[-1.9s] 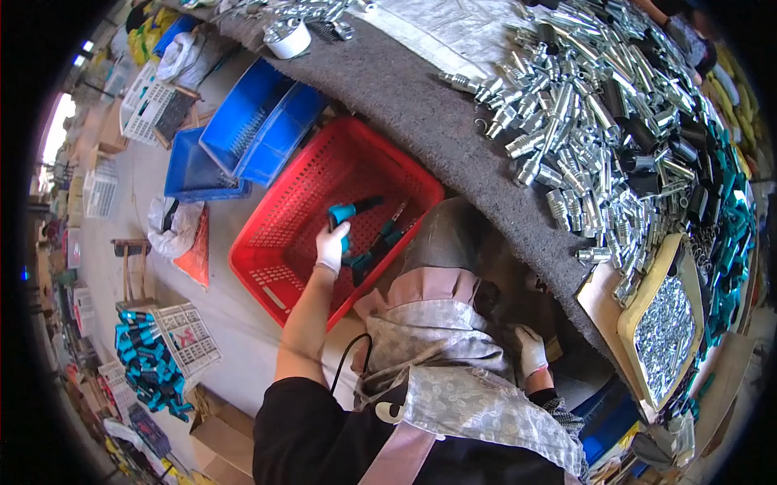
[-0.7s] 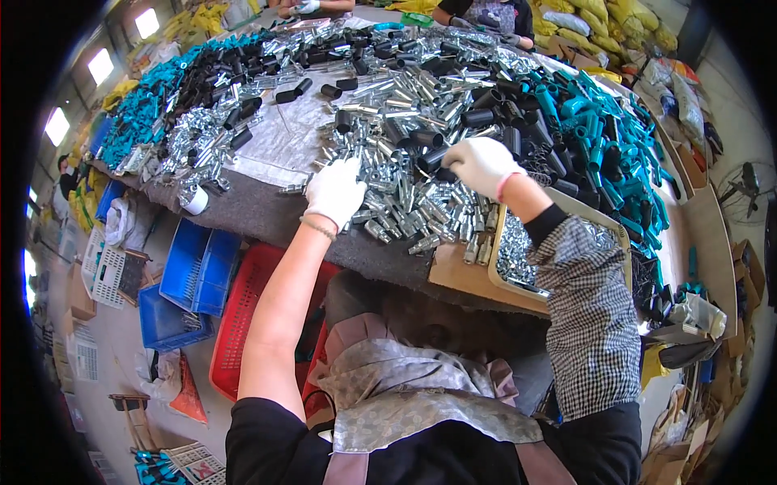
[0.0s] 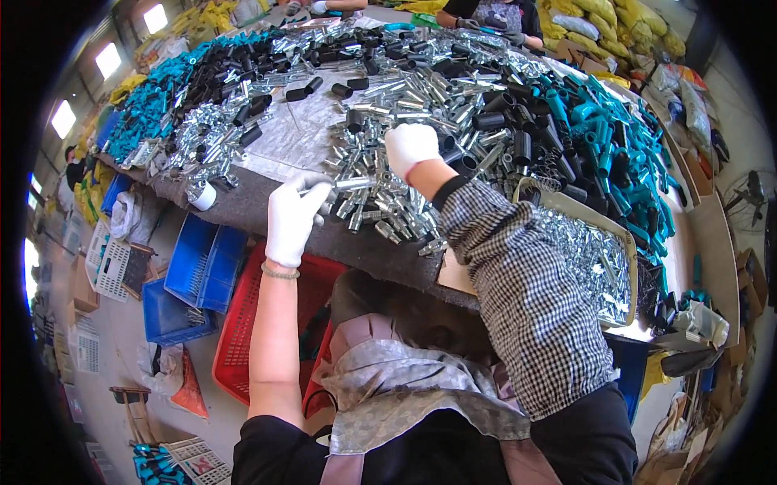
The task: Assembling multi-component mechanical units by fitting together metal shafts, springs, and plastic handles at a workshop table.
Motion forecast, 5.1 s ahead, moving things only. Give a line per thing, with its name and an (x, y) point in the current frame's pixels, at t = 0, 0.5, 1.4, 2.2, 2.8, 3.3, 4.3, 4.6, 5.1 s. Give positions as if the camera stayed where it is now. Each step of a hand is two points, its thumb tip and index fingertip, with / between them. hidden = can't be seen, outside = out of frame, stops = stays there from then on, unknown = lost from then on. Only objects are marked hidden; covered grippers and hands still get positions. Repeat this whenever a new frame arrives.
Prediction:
steel tube shaft: (350, 186) (361, 217) (504, 346) (492, 310) (498, 345) (496, 366) (489, 345) (482, 331) (453, 319)
wide coil spring: hidden (419, 199) hidden (530, 344) (512, 356) (506, 370) (507, 340) (506, 315) (476, 304)
thin steel plunger rod: hidden hidden hidden hidden hidden hidden (548, 363) (508, 355) (481, 356)
left hand: (324, 186)/(330, 181) (290, 214)/(313, 209) (499, 378)/(519, 316) (488, 294)/(469, 253) (507, 354)/(500, 305) (491, 380)/(500, 362) (481, 362)/(486, 340) (482, 355)/(479, 322) (450, 335)/(453, 315)
right hand: (394, 147)/(397, 147) (415, 204)/(417, 191) (497, 357)/(502, 336) (556, 344)/(547, 339) (528, 342)/(508, 345) (522, 362)/(508, 352) (575, 359)/(576, 354) (507, 361)/(503, 350) (476, 364)/(479, 349)

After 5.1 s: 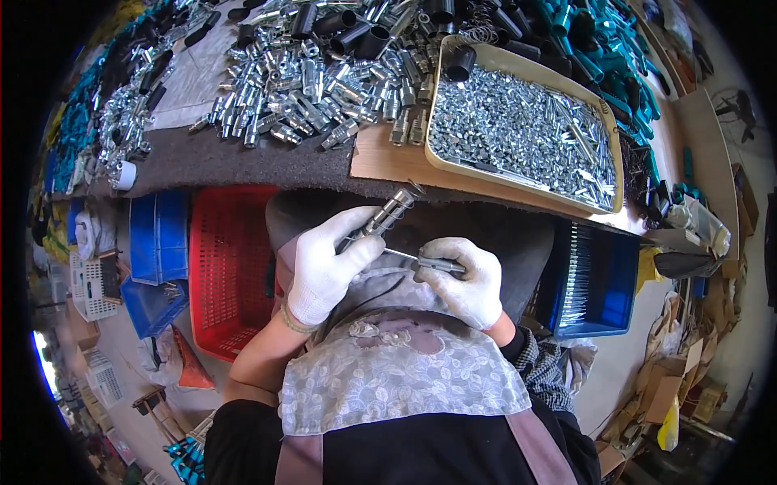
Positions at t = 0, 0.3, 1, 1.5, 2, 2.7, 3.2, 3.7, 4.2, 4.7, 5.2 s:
steel tube shaft: (379, 221) (386, 235) (404, 271) (406, 266) (406, 264) (412, 249) (418, 247) (402, 245) (396, 244) (405, 248) (400, 277)
wide coil spring: (406, 196) (426, 213) (450, 262) (451, 257) (453, 256) (456, 238) (453, 238) (438, 235) (434, 231) (449, 234) hidden
thin steel plunger rod: (427, 262) (449, 244) (485, 253) (488, 250) (488, 252) (476, 232) hidden hidden hidden hidden hidden
teal slotted plastic housing: hidden hidden hidden hidden hidden hidden hidden hidden (607, 65) (585, 151) (453, 271)
left hand: (376, 242)/(380, 216) (387, 258)/(384, 221) (400, 285)/(408, 257) (405, 284)/(410, 254) (405, 284)/(412, 253) (413, 269)/(418, 237) (417, 262)/(422, 233) (397, 261)/(401, 234) (395, 260)/(397, 232) (405, 267)/(404, 236) (425, 298)/(428, 256)
right hand: (421, 273)/(423, 253) (463, 251)/(463, 241) (480, 267)/(480, 248) (485, 265)/(482, 247) (479, 266)/(479, 248) (488, 268)/(485, 232) (473, 277)/(461, 233) (614, 90)/(610, 83) (626, 61)/(634, 58) (569, 190)/(562, 169) (464, 295)/(460, 254)

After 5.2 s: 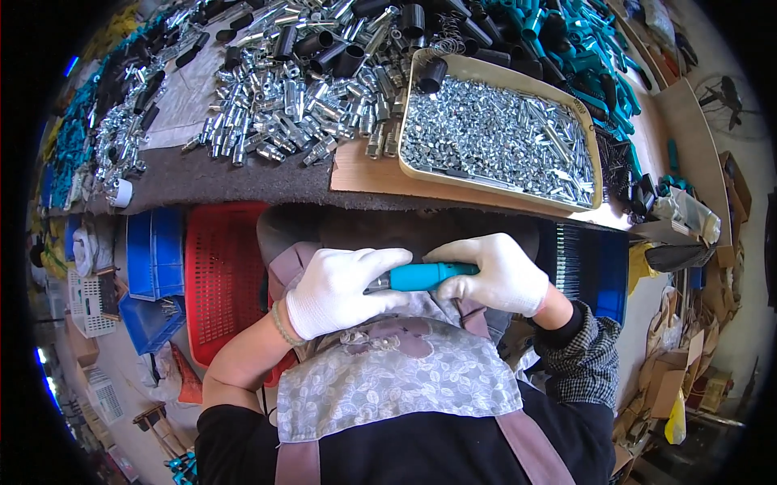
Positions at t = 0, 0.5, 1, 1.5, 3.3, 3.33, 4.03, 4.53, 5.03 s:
steel tube shaft: (379, 283) (386, 300) hidden hidden (361, 291) (359, 290) hidden hidden hidden
teal slotted plastic housing: (431, 275) (432, 291) (441, 272) (424, 269) (409, 276) (410, 276) (418, 267) (419, 263) (405, 268)
left hand: (404, 302)/(405, 262) (417, 319)/(424, 273) (427, 301)/(438, 257) (410, 296)/(415, 253) (392, 302)/(404, 258) (390, 303)/(402, 258) (403, 293)/(403, 254) (398, 289)/(406, 245) (393, 286)/(416, 221)
right hand: (442, 297)/(438, 259) (439, 304)/(426, 270) (505, 156)/(495, 151) (528, 131)/(525, 129) (419, 293)/(428, 270) (420, 293)/(427, 271) (489, 154)/(495, 147) (500, 152)/(498, 149) (407, 256)/(420, 246)

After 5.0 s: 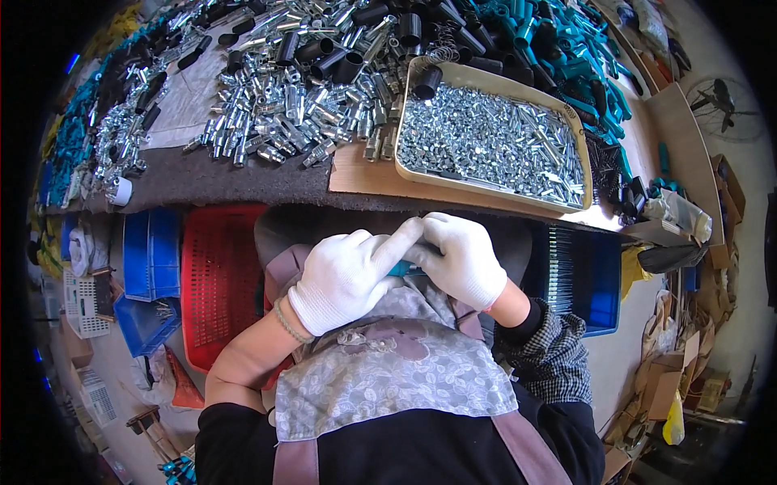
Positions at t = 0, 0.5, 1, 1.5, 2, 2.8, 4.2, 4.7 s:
steel tube shaft: hidden hidden hidden hidden hidden (344, 286) (337, 286) (365, 306)
teal slotted plastic housing: (401, 267) (392, 274) (426, 255) (406, 222) (406, 227) (370, 206) (363, 211) (401, 265)
black plastic sleeve: (427, 81) (427, 81) (427, 81) (427, 81) (427, 81) (424, 72) (436, 111) (437, 225)
left hand: (389, 284)/(412, 220) (398, 290)/(403, 222) (396, 285)/(410, 248) (390, 253)/(396, 224) (389, 254)/(397, 223) (343, 218)/(371, 202) (347, 224)/(365, 205) (395, 251)/(416, 248)
right hand: (403, 255)/(416, 246) (417, 281)/(405, 253) (475, 162)/(482, 156) (428, 242)/(434, 234) (406, 240)/(406, 205) (416, 86)/(436, 81) (452, 126)/(458, 102) (472, 235)/(453, 189)

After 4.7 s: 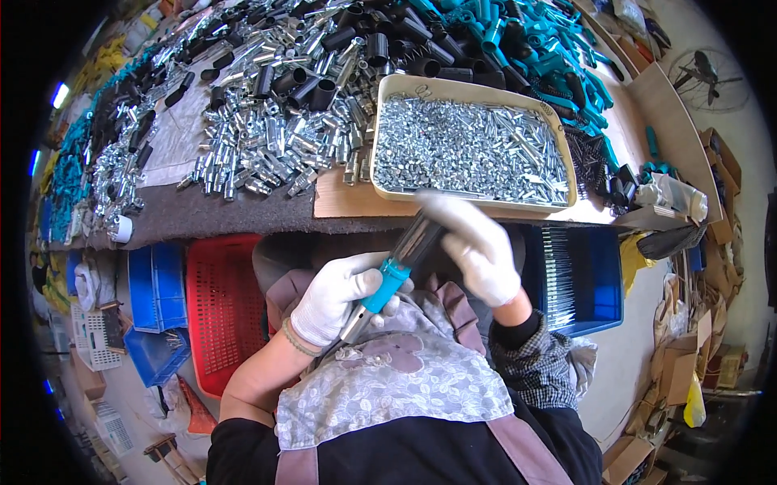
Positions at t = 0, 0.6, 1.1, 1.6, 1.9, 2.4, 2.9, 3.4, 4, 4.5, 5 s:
teal slotted plastic housing: (387, 283) (415, 285) (432, 287) (411, 239) (417, 253) (429, 256) (378, 250) (348, 270) (347, 319) (356, 295) (332, 265)
black plastic sleeve: (415, 241) (430, 283) (449, 285) (425, 234) (433, 247) (446, 250) (385, 244) (348, 266) (352, 317) (357, 294) (333, 264)
narrow black coil spring: hidden hidden hidden hidden (460, 223) (473, 235) (422, 222) (390, 245) hidden hidden hidden
teal pistol-grip handle: hidden hidden hidden hidden hidden hidden (490, 200) (453, 220) (442, 260) (433, 284) (421, 245)
left hand: (377, 270)/(402, 264) (427, 316)/(417, 268) (442, 314)/(437, 266) (425, 270)/(408, 223) (436, 290)/(418, 231) (446, 292)/(430, 234) (390, 280)/(376, 227) (353, 297)/(343, 243) (349, 334)/(370, 310) (349, 318)/(357, 277) (323, 275)/(321, 263)
right hand: (453, 246)/(428, 204) (563, 173)/(561, 156) (542, 109)/(541, 105) (483, 223)/(472, 209) (475, 224)/(459, 208) (597, 152)/(603, 143) (503, 235)/(510, 180) (468, 256)/(469, 199) (427, 308)/(396, 305) (422, 308)/(398, 276) (448, 248)/(414, 206)

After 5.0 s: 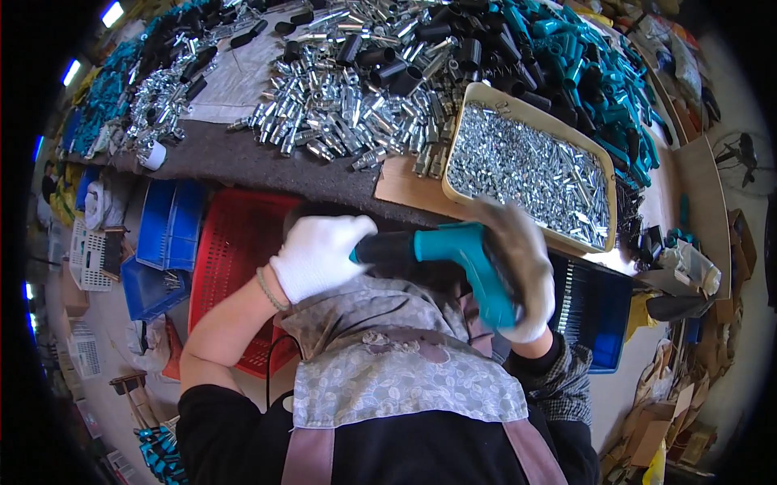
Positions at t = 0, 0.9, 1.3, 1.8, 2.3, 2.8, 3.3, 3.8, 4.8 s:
steel tube shaft: hidden hidden hidden (287, 266) (393, 264) (381, 264) (392, 270) (397, 290) (382, 281)
teal slotted plastic housing: (379, 250) (347, 264) (373, 292) (373, 299) (415, 287) (406, 284) (419, 286) (426, 298) (422, 292)
black plastic sleeve: (386, 249) (351, 262) (379, 291) (385, 301) (430, 318) hidden hidden hidden hidden
teal pistol-grip handle: (471, 252) (409, 245) (418, 288) (438, 311) (449, 337) (477, 294) (508, 301) hidden hidden
steel nozzle fitting: (239, 125) (239, 125) (239, 125) (239, 125) (239, 124) (342, 243) (362, 259) (371, 275) (354, 262)
left hand: (366, 257)/(368, 244) (362, 280)/(358, 260) (378, 303)/(372, 283) (360, 297)/(361, 285) (240, 131)/(243, 113) (344, 242)/(349, 235) (364, 254)/(365, 254) (370, 299)/(380, 295) (255, 145)/(250, 141)
right hand: (514, 263)/(484, 215) (468, 277)/(446, 248) (452, 295)/(429, 274) (428, 267)/(436, 274) (400, 298)/(392, 280) (388, 292)/(388, 250) (406, 295)/(405, 256) (404, 311)/(394, 291) (393, 302)/(391, 286)

